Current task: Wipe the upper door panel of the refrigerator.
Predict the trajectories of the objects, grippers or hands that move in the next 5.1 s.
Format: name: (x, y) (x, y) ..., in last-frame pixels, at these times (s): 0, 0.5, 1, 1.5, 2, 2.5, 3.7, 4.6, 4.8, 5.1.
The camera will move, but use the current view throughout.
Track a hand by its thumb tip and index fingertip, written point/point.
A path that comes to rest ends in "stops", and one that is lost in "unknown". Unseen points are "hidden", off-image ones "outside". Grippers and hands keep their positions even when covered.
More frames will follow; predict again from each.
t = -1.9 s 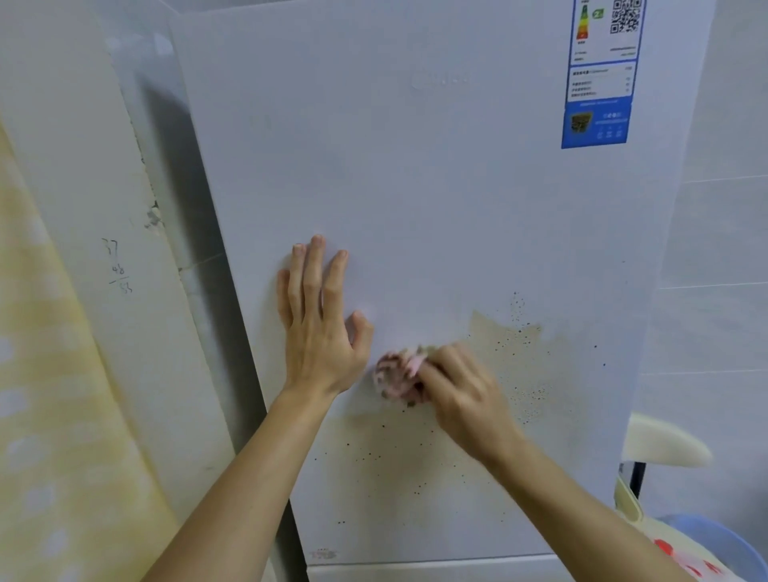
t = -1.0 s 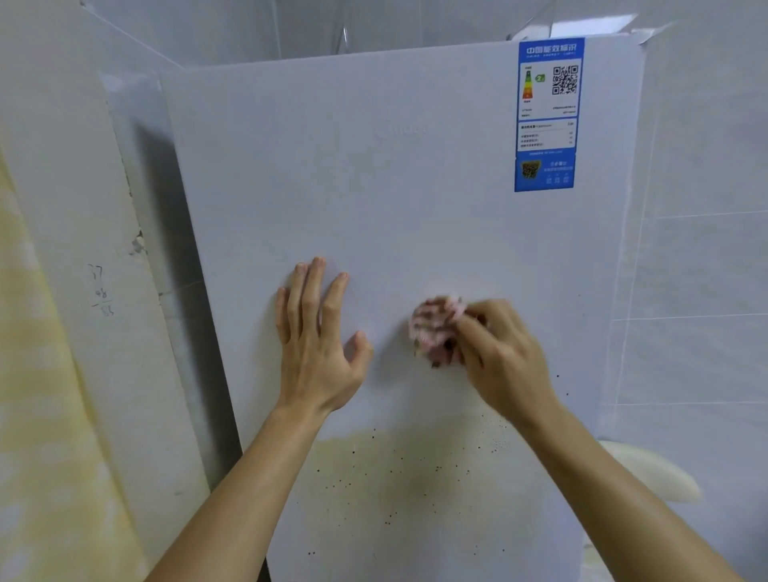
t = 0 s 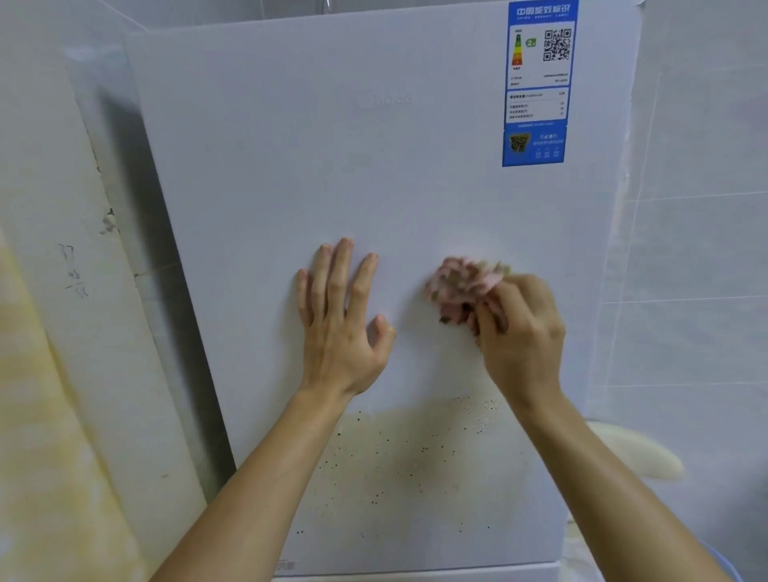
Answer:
pink floral cloth: (463, 289) (505, 286) (513, 363) (564, 264) (542, 250) (433, 340) (306, 343) (319, 354) (320, 354) (342, 352)
left hand: (374, 313)/(361, 252) (387, 313)/(379, 248) (401, 310)/(394, 244) (401, 309)/(399, 240) (398, 308)/(398, 238) (371, 298)/(352, 238) (297, 310)/(296, 337) (326, 321)/(349, 305) (321, 305)/(350, 304) (289, 301)/(313, 307)
right hand: (493, 299)/(489, 295) (537, 293)/(528, 278) (539, 367)/(524, 358) (594, 279)/(576, 256) (561, 269)/(554, 243) (458, 344)/(445, 333) (324, 334)/(345, 293) (305, 301)/(335, 333) (337, 299)/(348, 332) (392, 288)/(364, 307)

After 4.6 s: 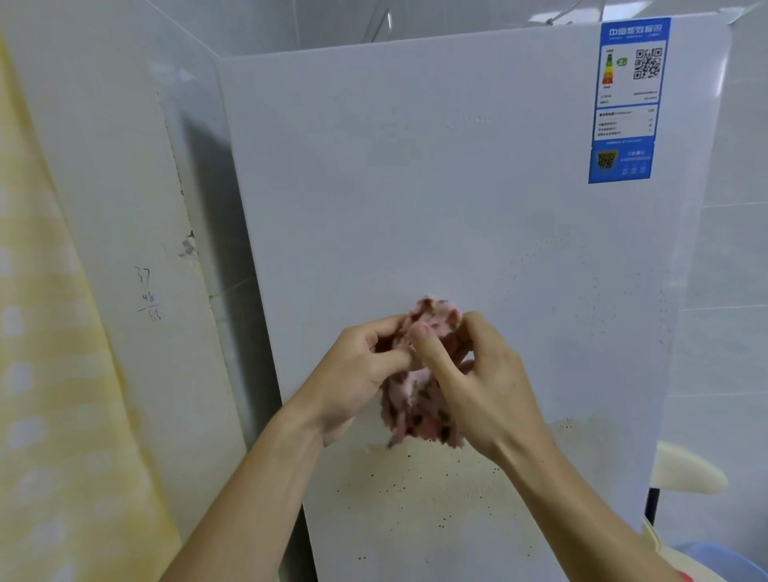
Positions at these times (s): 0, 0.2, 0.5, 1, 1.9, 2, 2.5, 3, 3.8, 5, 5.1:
pink floral cloth: (422, 378) (421, 377) (442, 374) (460, 385) (404, 379) (404, 359) (407, 366) (409, 349) (369, 252) (371, 201) (397, 120)
left hand: (426, 343)/(443, 326) (424, 328)/(445, 325) (377, 322)/(407, 329) (453, 385)/(448, 377) (369, 294)/(373, 323) (362, 291)/(367, 322) (367, 301)/(368, 316) (358, 309)/(359, 302) (239, 270)/(210, 226) (255, 261)/(256, 218) (261, 259)/(256, 214)
right hand: (419, 326)/(435, 355) (437, 321)/(449, 354) (491, 309)/(467, 329) (506, 214)/(490, 257) (440, 315)/(454, 378) (441, 308)/(485, 370) (442, 320)/(463, 309) (452, 298)/(452, 292) (307, 277)/(319, 221) (311, 218)/(324, 159) (329, 137)/(354, 70)

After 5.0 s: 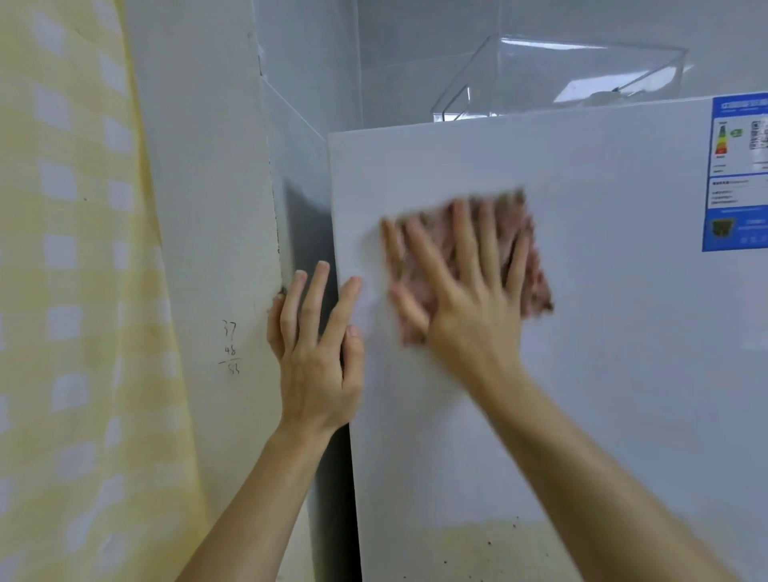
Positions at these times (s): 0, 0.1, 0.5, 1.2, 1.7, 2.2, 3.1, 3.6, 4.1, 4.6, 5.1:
pink floral cloth: (466, 264) (497, 188) (515, 358) (621, 323) (661, 468) outside (708, 269) (551, 459) (553, 297) (482, 455) (441, 329)
left hand: (343, 320)/(346, 276) (349, 317)/(347, 273) (389, 339)/(369, 286) (429, 370)/(411, 316) (510, 375)/(500, 319) (570, 371)/(566, 310) (498, 374)/(487, 315) (439, 381)/(425, 326) (407, 373)/(395, 318) (407, 373)/(395, 321) (374, 361)/(362, 312)
right hand: (402, 279)/(420, 223) (428, 202)/(456, 142) (462, 365)/(483, 315) (562, 323)/(588, 273) (606, 471)/(620, 422) (723, 296)/(742, 245) (661, 267)/(670, 218) (524, 484)/(506, 449) (504, 292)/(523, 245) (449, 477)/(434, 436) (416, 343)/(417, 301)

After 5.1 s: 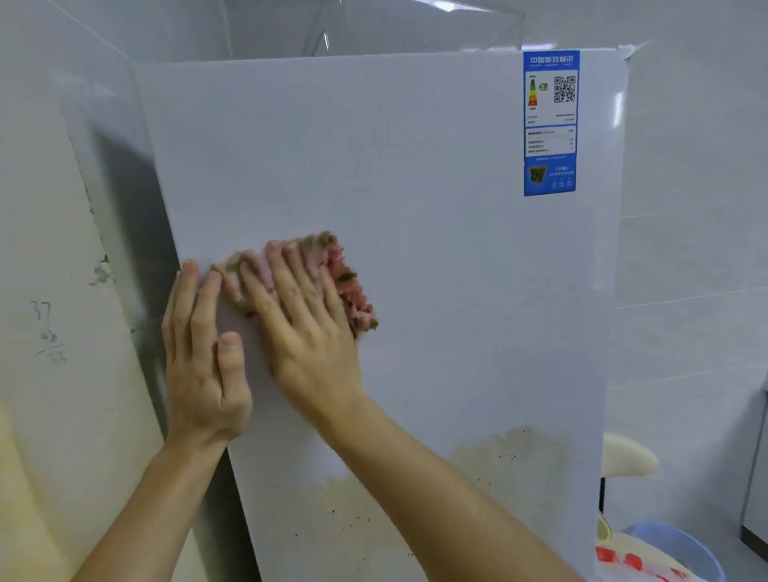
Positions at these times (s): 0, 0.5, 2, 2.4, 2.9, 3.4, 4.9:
pink floral cloth: (300, 286) (373, 343) (342, 387) (443, 333) (309, 296) (307, 440) (295, 459)
left hand: (225, 326)/(209, 276) (289, 337)/(270, 291) (233, 364)/(214, 317) (242, 360)/(220, 310) (209, 370)/(190, 325) (219, 392)/(187, 344) (209, 509)/(169, 472)
right hand: (275, 303)/(269, 258) (351, 362)/(338, 318) (316, 411)/(305, 364) (424, 342)/(420, 296) (273, 305)/(270, 252) (289, 453)/(263, 410) (266, 482)/(268, 428)

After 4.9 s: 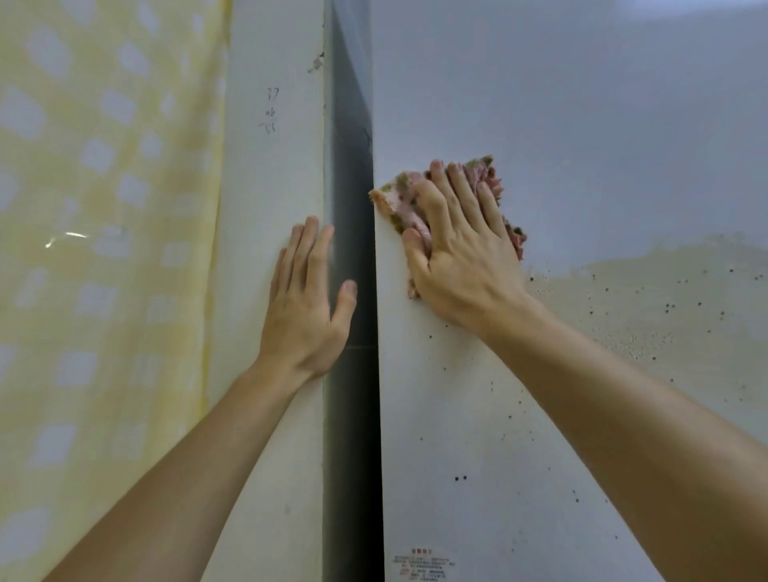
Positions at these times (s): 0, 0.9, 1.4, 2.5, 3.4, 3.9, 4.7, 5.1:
pink floral cloth: (444, 218) (427, 244) (418, 438) (472, 363) (498, 342) (501, 359) (561, 391) (568, 233)
left hand: (346, 281)/(323, 223) (344, 313)/(326, 254) (338, 336)/(329, 276) (357, 382)/(340, 315) (421, 392)/(405, 328) (429, 377)/(420, 321) (439, 371)/(427, 323) (460, 359)/(442, 306)
right hand: (413, 228)/(423, 172) (384, 243)/(404, 185) (390, 462)/(402, 391) (440, 377)/(454, 320) (471, 347)/(482, 301) (488, 364)/(485, 343) (560, 394)/(558, 364) (572, 237)/(566, 217)

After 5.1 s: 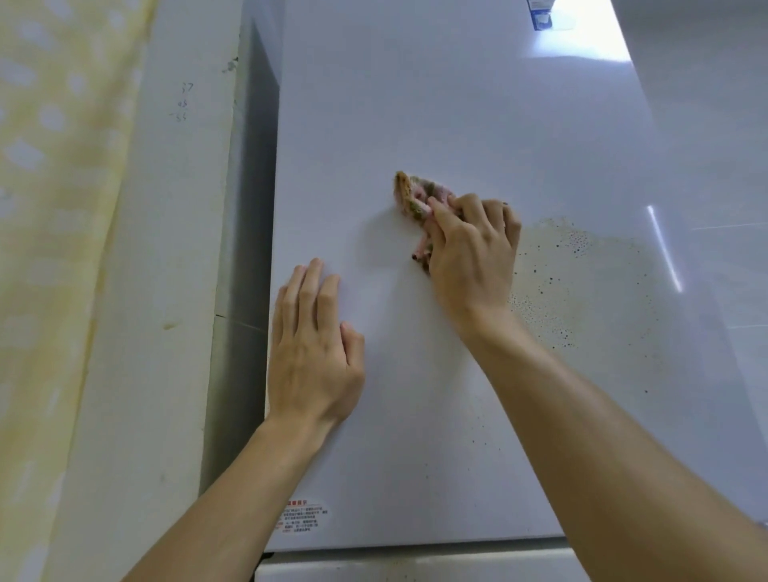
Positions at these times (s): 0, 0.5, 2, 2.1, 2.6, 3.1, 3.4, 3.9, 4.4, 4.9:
pink floral cloth: (438, 216) (479, 361) (550, 208) (554, 219) (579, 334) (607, 225) (640, 355) (650, 219) (677, 438) (599, 242)
left hand: (341, 322)/(330, 277) (370, 323)/(354, 271) (434, 330)/(421, 276) (435, 329)/(421, 276) (481, 319)/(466, 269) (482, 318)/(466, 266) (481, 318)/(464, 267) (482, 319)/(466, 267) (460, 342)/(451, 287) (397, 330)/(394, 281)
right hand: (439, 218)/(438, 203) (486, 363)/(488, 340) (558, 207)/(545, 202) (565, 224)/(554, 209) (596, 348)/(593, 314) (624, 230)/(608, 212) (649, 378)/(638, 340) (667, 232)/(654, 203) (681, 468)/(673, 408) (601, 261)/(590, 228)

